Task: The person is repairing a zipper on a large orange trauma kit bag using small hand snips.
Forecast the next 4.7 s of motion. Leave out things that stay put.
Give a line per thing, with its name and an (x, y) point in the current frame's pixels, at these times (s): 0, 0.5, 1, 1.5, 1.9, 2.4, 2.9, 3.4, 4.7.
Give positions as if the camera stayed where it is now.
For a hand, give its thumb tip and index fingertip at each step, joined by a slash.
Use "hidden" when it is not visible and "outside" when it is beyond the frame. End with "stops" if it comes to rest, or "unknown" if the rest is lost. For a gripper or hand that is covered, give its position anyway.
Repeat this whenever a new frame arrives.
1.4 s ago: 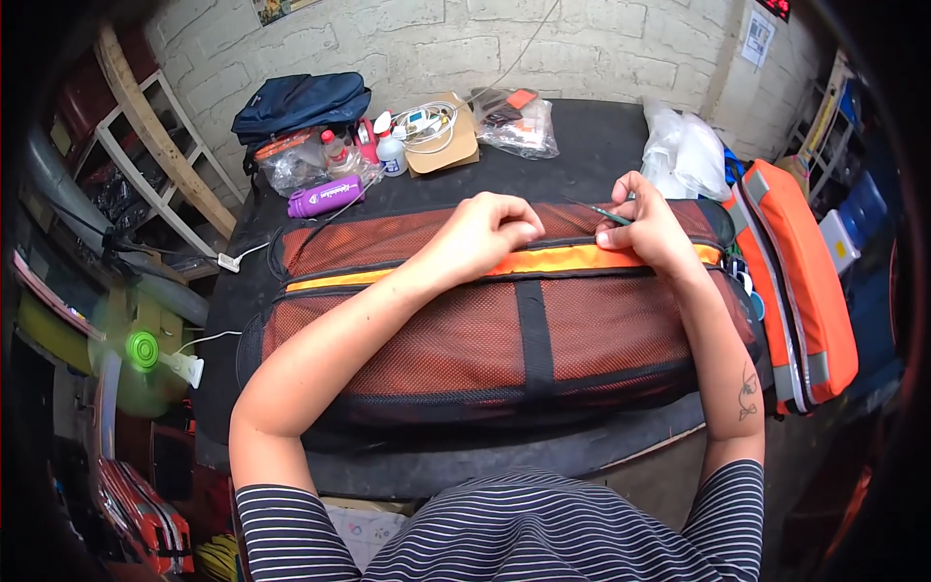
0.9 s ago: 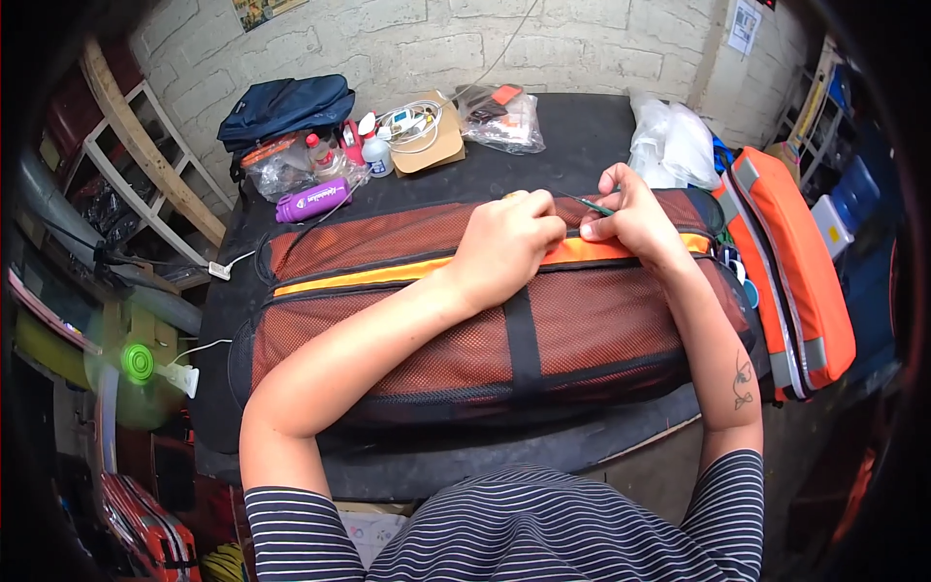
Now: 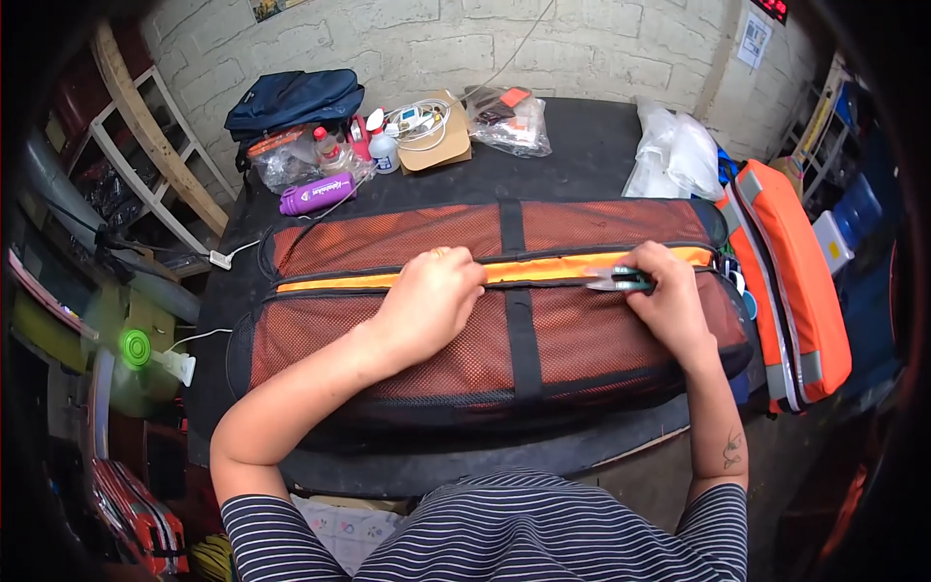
small green-handled snips: (617, 281) (633, 321) (563, 280) (574, 357) (583, 400) (540, 311) (557, 263) hidden (523, 306)
large orange and black mesh bag: (495, 307) (493, 312) (489, 306) (486, 341) (486, 369) (480, 347) (477, 348) (479, 337) (475, 324)
left hand: (477, 296)/(476, 282) (472, 317)/(481, 302) (421, 284)/(419, 275) (443, 339)/(450, 318) (458, 364)/(461, 355) (445, 337)/(456, 327) (451, 344)/(471, 325) (476, 324)/(479, 297) (463, 285)/(460, 288)
right hand: (635, 291)/(628, 270) (644, 307)/(645, 287) (586, 281)/(565, 258) (590, 328)/(592, 305) (594, 359)/(594, 345) (533, 313)/(520, 297) (525, 289)/(525, 284) (509, 288)/(514, 290) (516, 309)/(535, 300)

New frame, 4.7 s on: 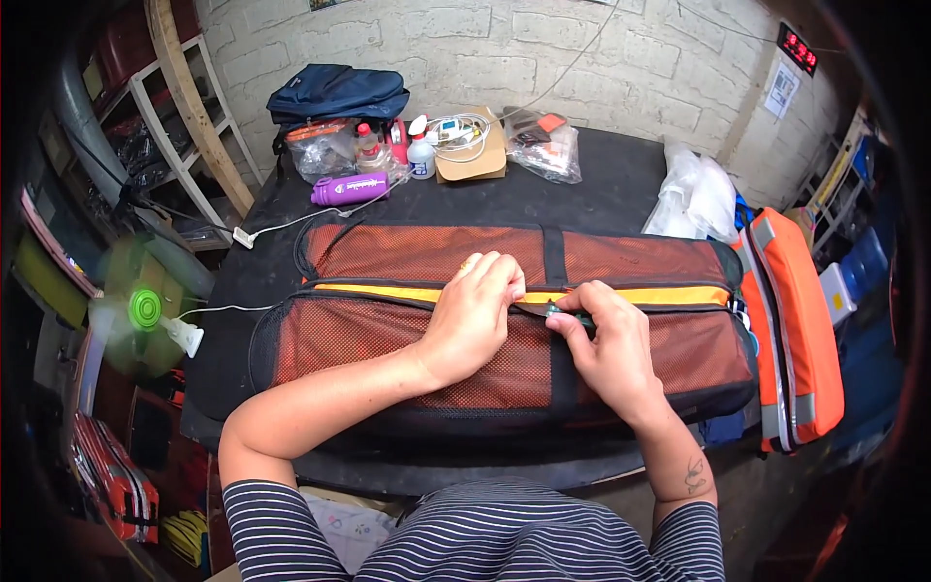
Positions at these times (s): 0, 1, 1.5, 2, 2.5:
small green-handled snips: (561, 314) (639, 276) (654, 216) (651, 212) (632, 254)
large orange and black mesh bag: (515, 326) (528, 331) (533, 311) (530, 305) (529, 304)
left hand: (507, 289)/(505, 291) (538, 323)/(540, 314) (565, 263)/(566, 243) (578, 258)/(577, 246) (581, 245)/(579, 258)
right hand: (554, 316)/(572, 310) (639, 288)/(646, 271) (627, 253)/(647, 234) (622, 249)/(648, 227) (639, 266)/(642, 249)

